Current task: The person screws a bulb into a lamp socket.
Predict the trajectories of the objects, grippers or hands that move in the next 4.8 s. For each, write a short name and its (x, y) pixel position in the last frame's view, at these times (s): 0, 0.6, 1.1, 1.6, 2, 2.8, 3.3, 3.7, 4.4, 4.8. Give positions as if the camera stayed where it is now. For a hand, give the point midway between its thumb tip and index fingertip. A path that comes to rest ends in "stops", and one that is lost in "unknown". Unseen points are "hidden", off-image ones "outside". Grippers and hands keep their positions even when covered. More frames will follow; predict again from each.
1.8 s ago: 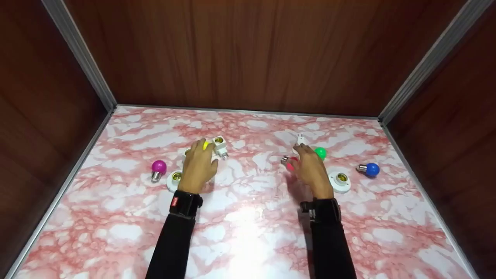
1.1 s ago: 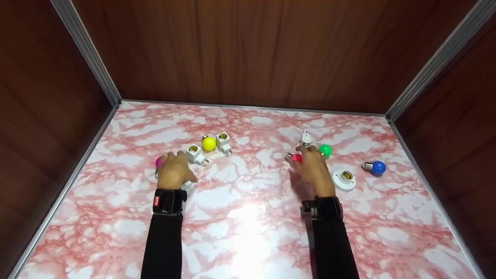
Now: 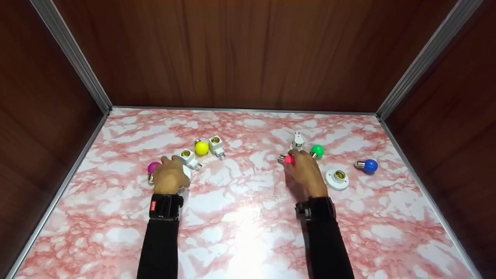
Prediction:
pink-red light bulb: (288, 160) (289, 146) (285, 143) (269, 151) (265, 155) stops
round white lamp socket: (186, 172) (205, 148) (229, 153) (242, 160) (243, 161) (246, 162) stops
left hand: (185, 171) (207, 145) (236, 150) (249, 156) (252, 158) (250, 153) stops
right hand: (291, 156) (291, 143) (289, 140) (274, 149) (270, 153) stops

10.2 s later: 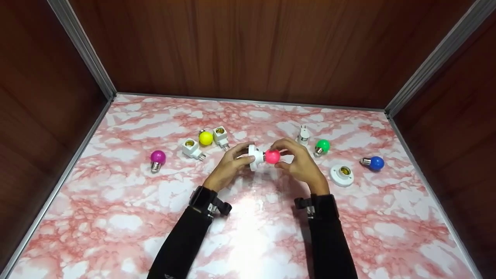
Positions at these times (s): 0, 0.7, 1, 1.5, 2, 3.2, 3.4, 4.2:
pink-red light bulb: (271, 157) (271, 157) (271, 157) (270, 155) (272, 156) (271, 145) stops
right hand: (276, 156) (276, 155) (275, 154) (275, 154) (276, 154) (278, 144) (271, 153) (268, 157)

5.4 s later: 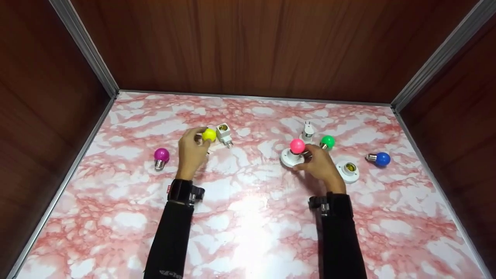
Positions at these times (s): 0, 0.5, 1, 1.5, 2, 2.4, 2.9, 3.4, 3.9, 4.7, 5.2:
pink-red light bulb: (298, 146) (307, 150) stops
round white lamp socket: (292, 159) (302, 161) (302, 163) (303, 163) (303, 163) (303, 163) (303, 163) (303, 163) (303, 163) hidden hidden
white plug-in socket adapter: (196, 146) (196, 146) (195, 145) (196, 145) (194, 144) (192, 142) (195, 136) (201, 127) (223, 134) (242, 142) (248, 144)
green light bulb: (328, 142) (328, 142) (328, 142) (328, 142) (328, 142) (326, 142) (327, 147) (324, 128) (293, 131) (268, 138) (267, 141)
left hand: (213, 132) (201, 133) (199, 137) (198, 140) (197, 140) (196, 137) (200, 131) (208, 122) (231, 130) (252, 139) (254, 137)
right hand: (299, 156) (310, 159) (311, 160) (311, 161) (322, 147) (327, 138) (330, 143) (329, 123) (297, 127) (274, 137) (273, 141)

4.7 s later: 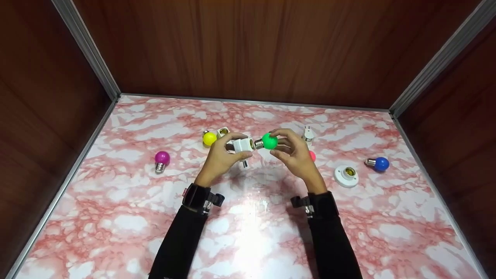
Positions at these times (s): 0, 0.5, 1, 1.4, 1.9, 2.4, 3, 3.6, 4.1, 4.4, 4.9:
white plug-in socket adapter: (243, 146) (248, 147) (251, 147) stops

